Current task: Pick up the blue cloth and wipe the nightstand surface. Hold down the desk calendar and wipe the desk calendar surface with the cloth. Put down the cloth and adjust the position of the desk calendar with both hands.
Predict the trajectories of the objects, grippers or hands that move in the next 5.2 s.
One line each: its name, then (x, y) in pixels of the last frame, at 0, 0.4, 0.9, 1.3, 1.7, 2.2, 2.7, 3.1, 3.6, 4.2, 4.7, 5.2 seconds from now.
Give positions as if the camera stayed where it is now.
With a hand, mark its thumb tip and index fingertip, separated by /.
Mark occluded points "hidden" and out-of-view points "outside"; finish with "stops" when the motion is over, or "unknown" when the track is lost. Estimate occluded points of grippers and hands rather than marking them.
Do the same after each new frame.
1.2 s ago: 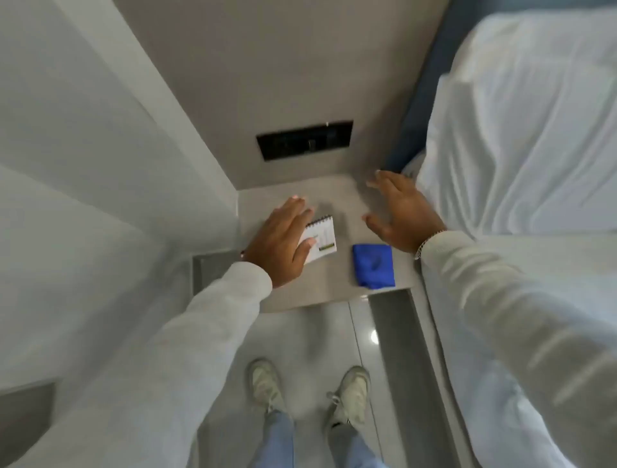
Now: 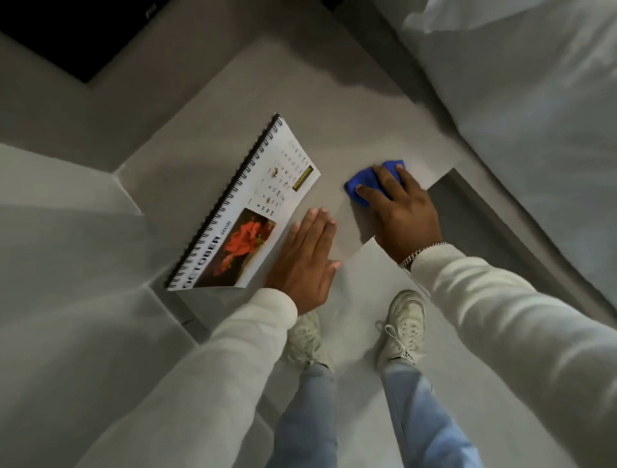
blue cloth: (376, 182) (347, 227) (303, 201) (298, 197) (267, 247) (282, 216) (295, 182) (271, 204) (283, 209) (376, 145) (383, 159) (383, 159)
spiral desk calendar: (246, 212) (246, 212) (268, 208) (267, 205) (267, 204) (264, 204) (261, 204) (256, 203) (250, 202) (253, 201) (245, 202) (222, 210)
left hand: (336, 260)/(330, 220) (272, 221)/(263, 149) (269, 216)/(258, 143) (269, 213)/(256, 144) (269, 212)/(254, 144) (270, 213)/(257, 145) (270, 215)/(258, 143) (266, 214)/(259, 143) (265, 216)/(259, 144) (268, 217)/(257, 147) (214, 228)/(162, 184) (119, 276)/(163, 261)
right hand: (378, 211)/(366, 188) (340, 240)/(343, 212) (292, 204)/(309, 183) (283, 204)/(301, 184) (252, 252)/(270, 224) (264, 228)/(285, 201) (279, 194)/(302, 168) (255, 219)/(275, 188) (273, 215)/(295, 188) (366, 181)/(358, 145) (309, 141)/(315, 101) (300, 144)/(274, 98)

